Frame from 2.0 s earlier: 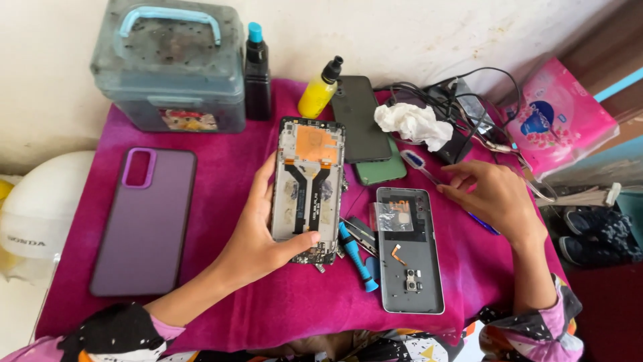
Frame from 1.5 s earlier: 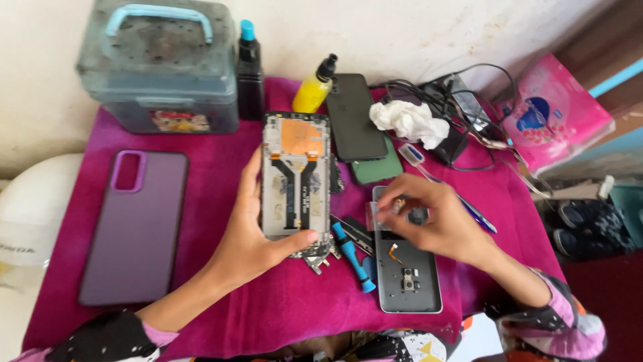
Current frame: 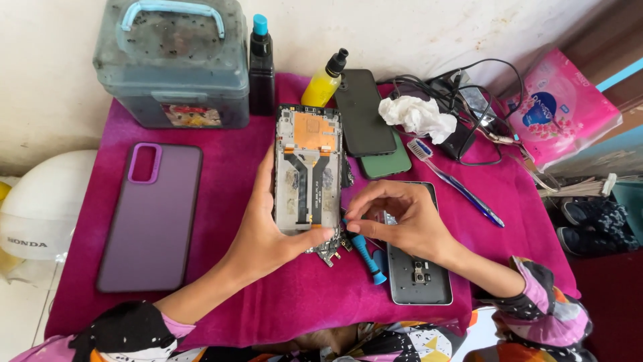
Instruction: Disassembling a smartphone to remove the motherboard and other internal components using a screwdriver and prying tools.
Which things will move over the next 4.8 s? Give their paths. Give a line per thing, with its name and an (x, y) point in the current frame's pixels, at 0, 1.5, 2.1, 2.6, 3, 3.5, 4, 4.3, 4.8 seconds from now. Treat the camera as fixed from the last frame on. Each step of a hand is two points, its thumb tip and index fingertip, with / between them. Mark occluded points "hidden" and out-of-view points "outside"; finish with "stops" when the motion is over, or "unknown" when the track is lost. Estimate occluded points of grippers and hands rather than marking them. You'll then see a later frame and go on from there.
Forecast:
blue screwdriver: (366, 253) (366, 253) (366, 253) (366, 253) (438, 229) (393, 201) (385, 205) stops
left hand: (331, 231)/(283, 139) (333, 237)/(279, 134) (324, 233)/(270, 134) (325, 229)/(268, 132) (330, 231)/(275, 135) (334, 236)/(280, 138) stops
right hand: (349, 227)/(351, 215) (372, 235)/(373, 233) (357, 252)/(360, 252) (368, 261)/(361, 254) (424, 217)/(432, 217) (348, 228)/(355, 222) (349, 231)/(355, 227) (345, 240)/(354, 231) (349, 246)/(360, 238)

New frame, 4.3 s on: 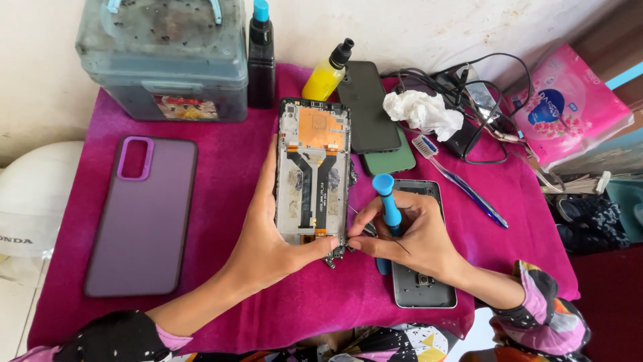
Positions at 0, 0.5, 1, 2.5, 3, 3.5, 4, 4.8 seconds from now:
opened smartphone frame with flex cables: (312, 173) (310, 172) (309, 171) (319, 178) (322, 178) (326, 180) (327, 185) (329, 193)
blue screwdriver: (390, 209) (388, 210) (386, 217) (373, 211) (381, 200) (380, 203) (380, 208) (382, 202)
left hand: (338, 238)/(282, 133) (333, 235)/(281, 133) (332, 234)/(278, 134) (339, 249)/(289, 140) (343, 248)/(289, 141) (343, 251)/(291, 140) (345, 256)/(295, 142) (347, 254)/(331, 204)
right hand: (348, 242)/(357, 233) (352, 247)/(364, 239) (348, 251)/(363, 241) (348, 247)/(356, 243) (354, 232)/(364, 228) (353, 235)/(362, 231) (352, 237)/(362, 233) (356, 231)/(365, 227)

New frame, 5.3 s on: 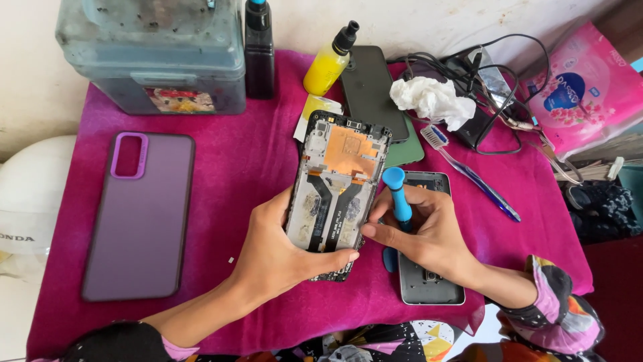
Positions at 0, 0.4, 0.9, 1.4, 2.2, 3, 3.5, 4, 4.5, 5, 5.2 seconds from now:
blue screwdriver: (400, 202) (409, 190) (419, 180) (428, 184) (414, 207) (409, 209) (413, 205) (452, 163) (408, 193) stops
right hand: (363, 227)/(375, 224) (372, 214)/(382, 211) (380, 206)/(392, 195) (386, 201)/(393, 194) (388, 205)/(385, 192) (395, 202)/(386, 196) (386, 202)/(383, 192) (434, 186)/(419, 186) (366, 239)/(402, 218) stops

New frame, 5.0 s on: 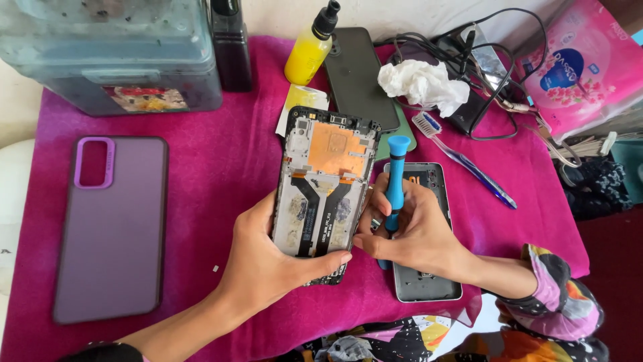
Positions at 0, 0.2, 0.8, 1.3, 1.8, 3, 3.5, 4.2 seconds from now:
opened smartphone frame with flex cables: (323, 194) (322, 192) (297, 180) (294, 180) (293, 180) (266, 171) (268, 174) (273, 175)
blue screwdriver: (395, 187) (397, 186) (451, 236) (422, 226) (425, 226) (342, 209) (335, 222) (335, 222)
left hand: (347, 255)/(323, 204) (346, 252)/(321, 200) (330, 232)/(300, 182) (328, 229)/(297, 182) (329, 229)/(299, 181) (314, 212)/(277, 171) (315, 216)/(276, 174) (320, 216)/(284, 174)
right hand: (354, 238)/(390, 215) (355, 238)/(393, 213) (403, 249)/(422, 232) (381, 246)/(405, 224) (380, 246)/(407, 225) (349, 252)/(341, 178) (368, 219)/(365, 214) (378, 233)/(391, 236)

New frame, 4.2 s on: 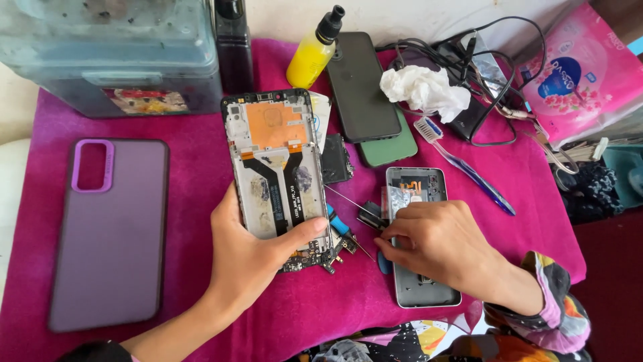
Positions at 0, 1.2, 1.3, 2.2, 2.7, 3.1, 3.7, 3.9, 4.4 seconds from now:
opened smartphone frame with flex cables: (277, 180) (281, 183) (282, 184) (296, 187) stops
thin metal prying blade: hidden (384, 246) (385, 247) (400, 224) (367, 236) (375, 233) (370, 238) stops
left hand: (324, 222)/(287, 180) (326, 225)/(290, 184) (326, 225)/(291, 182) (334, 236)/(298, 188) (331, 236)/(300, 190) (334, 235)/(300, 188) (333, 236)/(301, 187) stops
right hand: (380, 238)/(393, 242) (377, 230)/(401, 249) (374, 233)/(395, 245) (393, 238)/(388, 222) (375, 241)/(366, 232) (383, 238)/(373, 232) (383, 244)/(374, 237) (381, 245)/(374, 239) (380, 248)/(379, 244)

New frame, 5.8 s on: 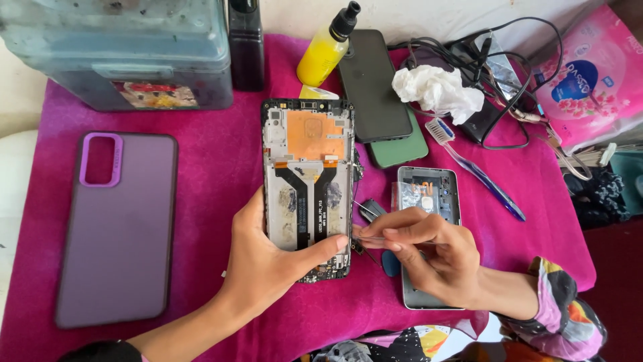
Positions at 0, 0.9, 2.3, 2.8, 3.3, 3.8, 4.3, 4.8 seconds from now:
opened smartphone frame with flex cables: (307, 189) (306, 192) (313, 195) (316, 196) (317, 197) (320, 199) (326, 202) (326, 204)
thin metal prying blade: (380, 239) (372, 241) (385, 234) (380, 235) (386, 229) (386, 231) (387, 228) (385, 225)
left hand: (344, 238)/(313, 189) (342, 240)/(313, 192) (345, 246)/(316, 197) (346, 248)/(318, 201) (349, 250)/(322, 201) (351, 255)/(324, 204) (351, 257)/(326, 209) (353, 259)/(329, 209)
right hand: (396, 246)/(392, 239) (387, 250)/(387, 250) (399, 236)/(393, 231) (397, 243)/(397, 243) (401, 235)/(403, 232) (399, 239)/(400, 233) (401, 234)/(401, 233) (399, 233)/(401, 234)

